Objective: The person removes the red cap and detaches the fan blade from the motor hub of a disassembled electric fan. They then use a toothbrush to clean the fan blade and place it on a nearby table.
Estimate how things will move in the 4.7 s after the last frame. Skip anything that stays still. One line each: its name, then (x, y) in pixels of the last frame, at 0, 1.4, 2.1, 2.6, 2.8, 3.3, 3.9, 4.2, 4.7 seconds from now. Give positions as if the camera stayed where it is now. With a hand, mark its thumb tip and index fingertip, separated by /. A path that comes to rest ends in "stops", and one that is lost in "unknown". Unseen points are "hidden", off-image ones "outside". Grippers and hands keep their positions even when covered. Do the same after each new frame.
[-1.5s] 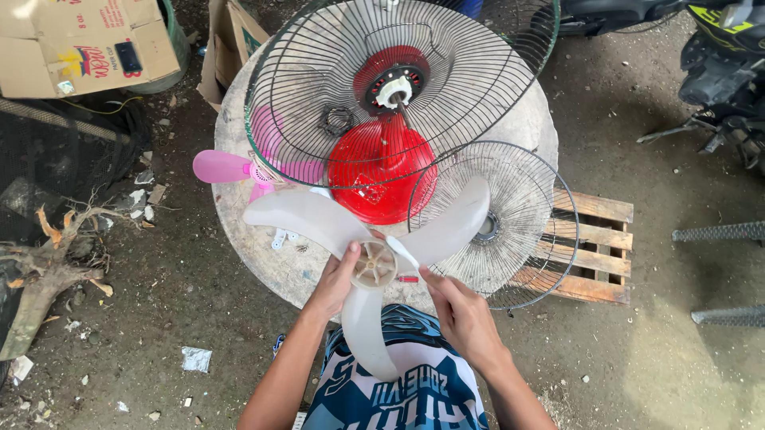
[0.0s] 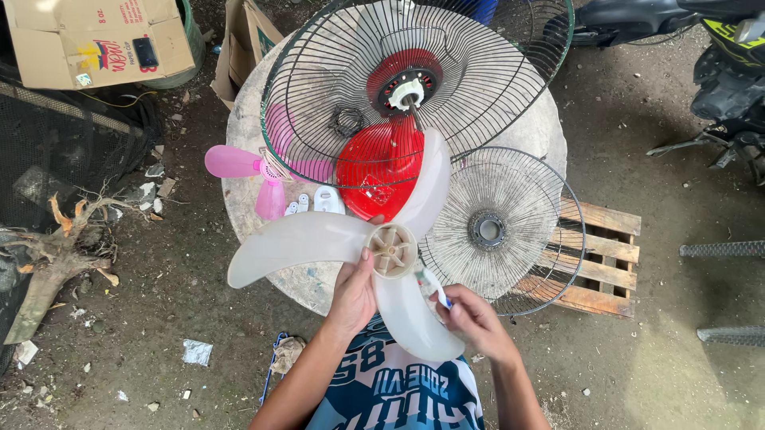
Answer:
translucent white three-blade fan propeller: (391, 250) (390, 240) (438, 237) (408, 238) (396, 242) (389, 252) (385, 230) (409, 242) (395, 234)
white and blue toothbrush: (439, 290) (442, 264) (502, 279) (452, 282) (462, 261) (439, 253) (452, 279) (426, 272) (450, 263)
left hand: (365, 249)/(379, 223) (376, 251)/(383, 227) (401, 272)/(403, 270) (405, 251)/(406, 232) (394, 255)/(396, 235) (388, 257)/(387, 234) (379, 241)/(380, 220) (403, 255)/(407, 235) (398, 249)/(397, 230)
right hand: (449, 308)/(439, 299) (461, 266)/(468, 262) (475, 290)/(469, 286) (455, 287)/(443, 281) (470, 270)/(460, 277) (453, 262)/(456, 267) (471, 280)/(477, 278) (451, 271)/(467, 265) (462, 268)/(478, 269)

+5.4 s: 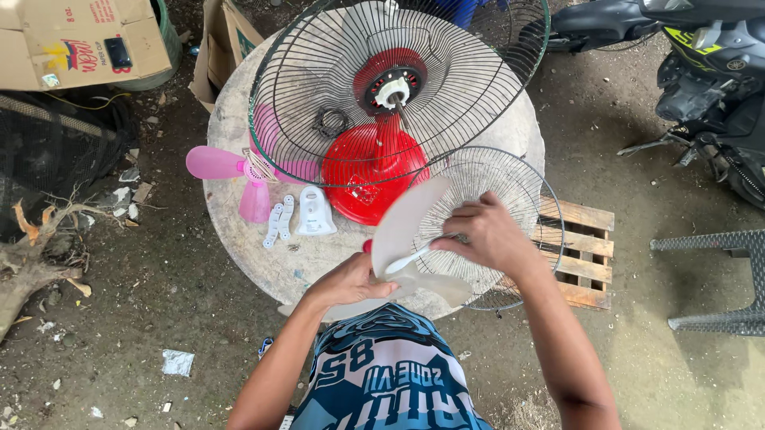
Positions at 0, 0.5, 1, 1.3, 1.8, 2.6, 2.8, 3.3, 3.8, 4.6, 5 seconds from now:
translucent white three-blade fan propeller: (396, 272) (396, 270) (414, 271) (457, 252) (492, 222) (482, 221) stops
white and blue toothbrush: (415, 257) (433, 242) (477, 260) (530, 278) (533, 256) (509, 251) (496, 249) (446, 260) (382, 275) (336, 261) (336, 261)
left hand: (395, 290)/(398, 270) (396, 285)/(399, 267) (408, 277)/(411, 262) (444, 259)/(431, 230) (415, 262)/(427, 240) (433, 260)/(431, 265) (431, 254)/(426, 270) (426, 256)/(422, 275) (383, 237)/(381, 252) (353, 191)/(351, 188) (338, 56)/(298, 5)
right hand: (431, 253)/(450, 240) (437, 247)/(455, 238) (468, 280)/(472, 272) (492, 277)/(487, 283) (504, 242)/(494, 245) (495, 246)/(495, 248) (486, 249)/(481, 255) (438, 260)/(440, 277) (402, 244)/(401, 241) (388, 109)/(420, 98) (378, 99)/(418, 87)

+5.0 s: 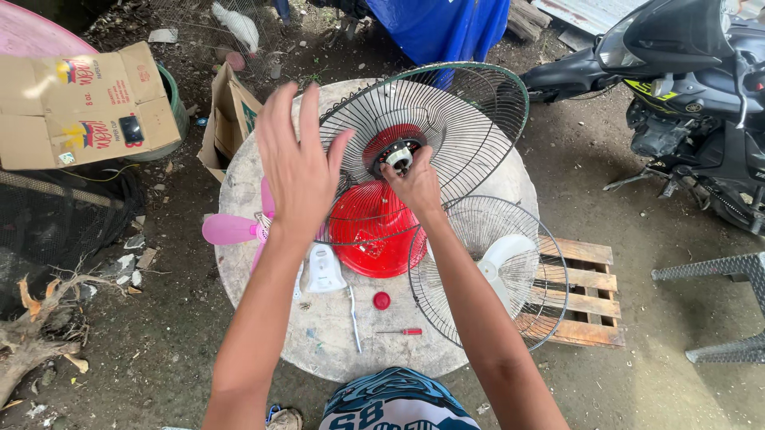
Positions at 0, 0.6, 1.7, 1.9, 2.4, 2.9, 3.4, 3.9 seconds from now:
left hand: (349, 135)/(316, 99) (321, 124)/(333, 95) (330, 127)/(342, 99) (329, 129)/(343, 99) (328, 130)/(343, 100) (335, 125)/(347, 99) (341, 123)/(353, 97) (338, 122)/(353, 94)
right hand: (379, 162)/(416, 149) (381, 164)/(408, 149) (386, 165)/(411, 142) (386, 165)/(411, 142) (386, 165)/(411, 142) (403, 142)/(414, 169) (405, 147)/(410, 159) (405, 143)/(413, 166)

